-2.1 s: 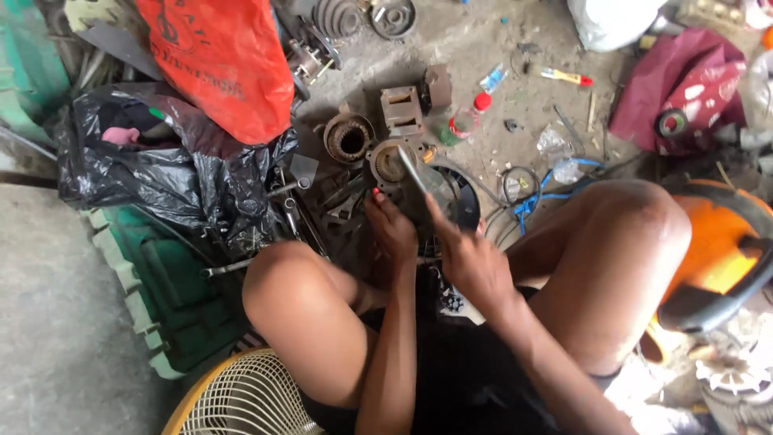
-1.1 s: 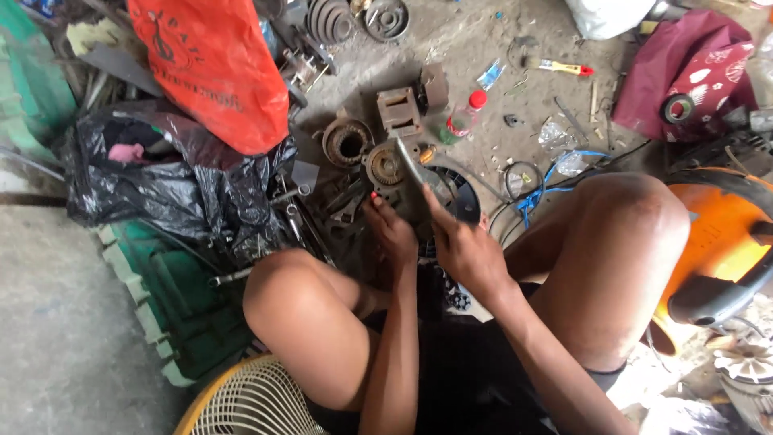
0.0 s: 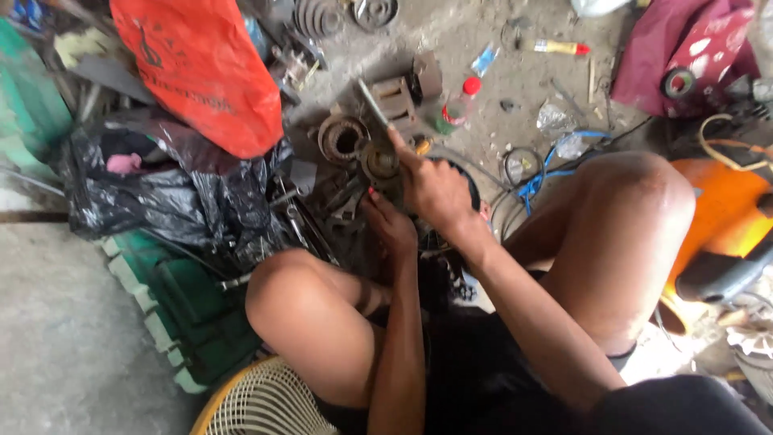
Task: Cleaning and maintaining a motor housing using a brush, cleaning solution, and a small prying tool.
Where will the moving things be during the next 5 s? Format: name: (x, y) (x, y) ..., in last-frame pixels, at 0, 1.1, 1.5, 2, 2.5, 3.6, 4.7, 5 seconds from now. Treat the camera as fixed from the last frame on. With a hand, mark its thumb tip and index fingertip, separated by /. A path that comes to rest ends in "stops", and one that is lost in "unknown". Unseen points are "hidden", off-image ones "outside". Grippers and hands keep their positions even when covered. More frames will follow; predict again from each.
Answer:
wire brush with grey handle: (389, 128) (419, 167) (409, 143) (415, 139) (419, 152) (417, 175) (402, 118) (422, 171)
right hand: (408, 177)/(391, 142) (444, 214)/(423, 177) (424, 193)/(409, 152) (424, 188)/(419, 147) (430, 198)/(416, 155) (427, 215)/(413, 174) (417, 167)/(406, 124) (429, 213)/(421, 171)

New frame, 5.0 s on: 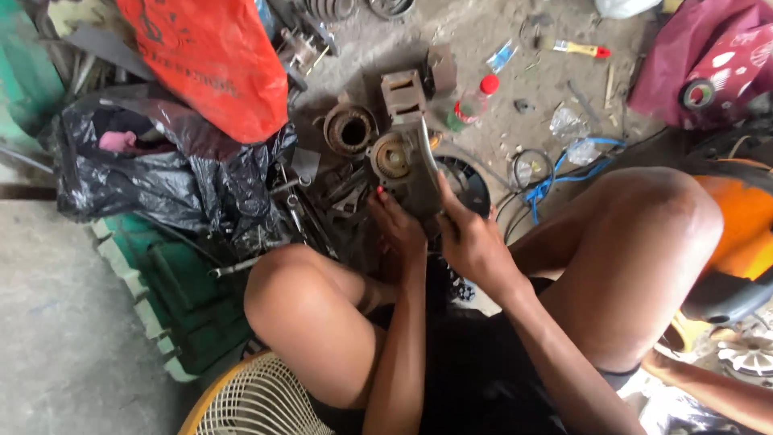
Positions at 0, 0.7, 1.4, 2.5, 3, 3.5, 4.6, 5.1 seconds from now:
wire brush with grey handle: (435, 172) (403, 138) (436, 185) (409, 139) (411, 131) (405, 125) (395, 119) (412, 140)
paintbrush with red-tipped handle: (382, 195) (378, 198) (381, 200) (370, 192) (368, 190) (366, 191) (366, 187) (370, 192)
left hand: (382, 198)/(383, 195) (380, 197)/(379, 191) (380, 200)/(381, 194) (374, 197)/(374, 189) (372, 194)/(370, 185) (372, 196)/(371, 188) (369, 188)/(367, 180) (375, 195)/(374, 187)
right hand: (440, 217)/(434, 171) (414, 185)/(399, 141) (447, 230)/(434, 183) (423, 199)/(415, 145) (426, 191)/(419, 138) (420, 181)/(413, 126) (406, 176)/(397, 128) (430, 203)/(423, 145)

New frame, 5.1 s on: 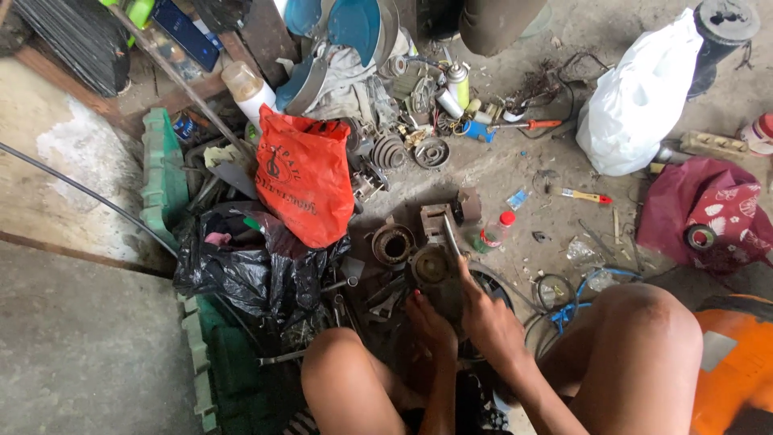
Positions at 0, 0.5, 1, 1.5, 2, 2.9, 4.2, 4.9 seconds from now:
wire brush with grey handle: (459, 256) (461, 256) (458, 256) (457, 255) (456, 247) (451, 249) (451, 270) (461, 267)
right hand: (471, 305)/(467, 261) (472, 309)/(467, 260) (467, 301)/(465, 259) (469, 304)/(465, 259) (468, 297)/(462, 251) (456, 290)/(449, 258) (441, 317)/(456, 273) (475, 314)/(470, 271)

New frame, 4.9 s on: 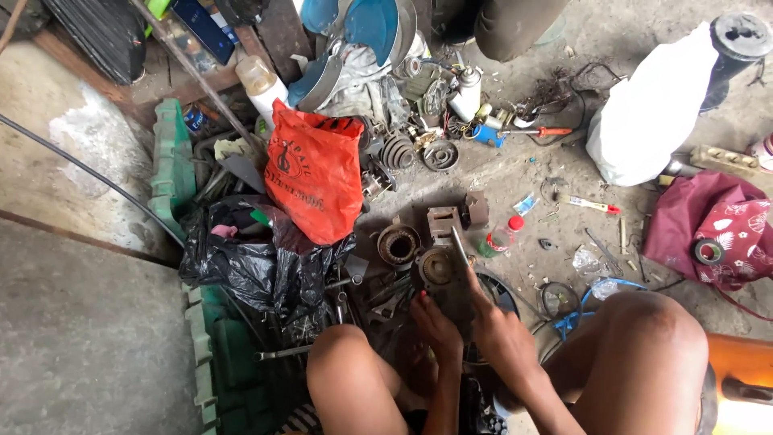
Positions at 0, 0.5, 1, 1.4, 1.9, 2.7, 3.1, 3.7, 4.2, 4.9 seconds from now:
wire brush with grey handle: (466, 266) (466, 264) (467, 264) (454, 253) (444, 249) (477, 289) (480, 286) (478, 291) (474, 281) (487, 262)
paintbrush with red-tipped handle: (424, 297) (421, 299) (422, 299) (423, 298) (421, 295) (426, 295) (428, 298) (428, 297) (427, 292) (402, 294)
left hand: (428, 301)/(427, 293) (426, 302)/(426, 296) (427, 303)/(428, 296) (426, 300)/(429, 297) (430, 300)/(425, 290) (429, 294)/(425, 290) (436, 305)/(431, 291) (435, 301)/(430, 288) (432, 296)/(421, 286) (412, 295)/(404, 290)
right hand: (479, 312)/(475, 270) (475, 314)/(474, 271) (478, 314)/(476, 270) (445, 299)/(460, 259) (438, 295)/(448, 254) (494, 330)/(479, 291) (497, 331)/(486, 290) (498, 333)/(485, 291) (486, 322)/(474, 283) (491, 308)/(489, 269)

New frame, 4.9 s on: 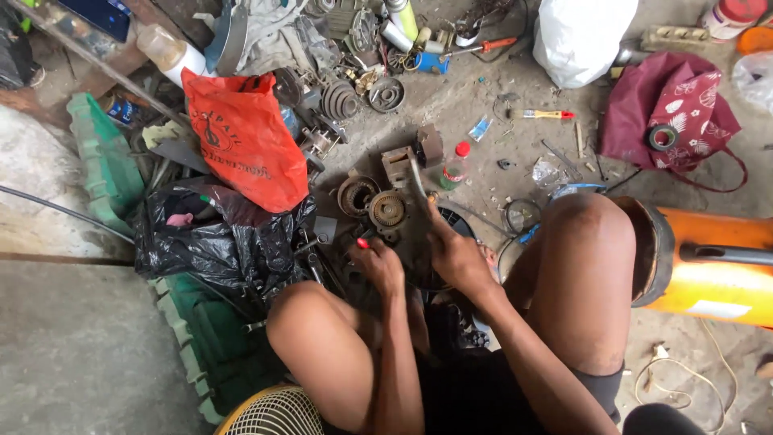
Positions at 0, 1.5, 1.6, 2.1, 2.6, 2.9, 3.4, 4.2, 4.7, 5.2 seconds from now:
wire brush with grey handle: (425, 198) (443, 208) (444, 205) (422, 218) (413, 218) (402, 216) (415, 234) (428, 220) (428, 210) (430, 229)
paintbrush with red-tipped handle: (365, 247) (386, 169) (376, 164) (354, 239) (373, 236) (368, 236) (369, 234) (371, 231) (373, 238) (368, 230)
left hand: (375, 245)/(366, 243) (380, 159)/(378, 147) (370, 164)/(367, 151) (353, 208)/(347, 212) (376, 213)/(359, 212) (372, 213)/(356, 210) (372, 213)/(355, 209) (375, 207)/(361, 206) (378, 210)/(366, 208) (378, 215)/(369, 204)
right hand: (435, 243)/(429, 205) (438, 246)/(445, 206) (439, 249)/(446, 207) (430, 249)/(427, 216) (426, 237)/(420, 221) (424, 236)/(416, 225) (424, 247)/(421, 243) (449, 263)/(432, 228) (451, 256)/(434, 218) (456, 278)/(442, 239)

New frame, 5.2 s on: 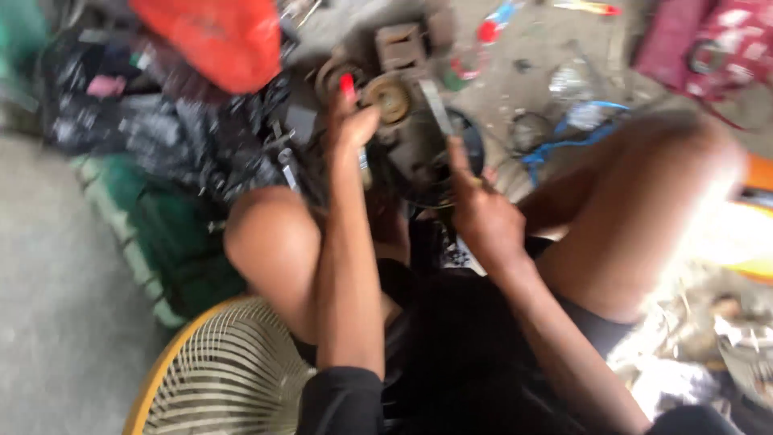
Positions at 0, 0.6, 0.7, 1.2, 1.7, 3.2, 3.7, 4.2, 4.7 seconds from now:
wire brush with grey handle: (447, 130) (451, 123) (447, 119) (439, 120) (449, 113) (431, 87) (446, 85) (440, 92) (445, 142)
paintbrush with red-tipped handle: (356, 130) (365, 140) (366, 144) (367, 151) (377, 124) (363, 124) (364, 102) stops
left hand: (371, 112)/(361, 97) (380, 111)/(361, 96) (376, 114)/(362, 96) (373, 126)/(361, 115) (382, 98)/(373, 92) (379, 107)/(363, 107) (387, 113)/(377, 111) stops
right hand: (469, 196)/(461, 145) (459, 185)/(460, 137) (457, 182)/(457, 131) (450, 186)/(445, 136) (457, 185)/(459, 127) (444, 148)/(441, 95) (449, 137)/(448, 94) (447, 156)/(444, 111) (457, 189)/(448, 137)

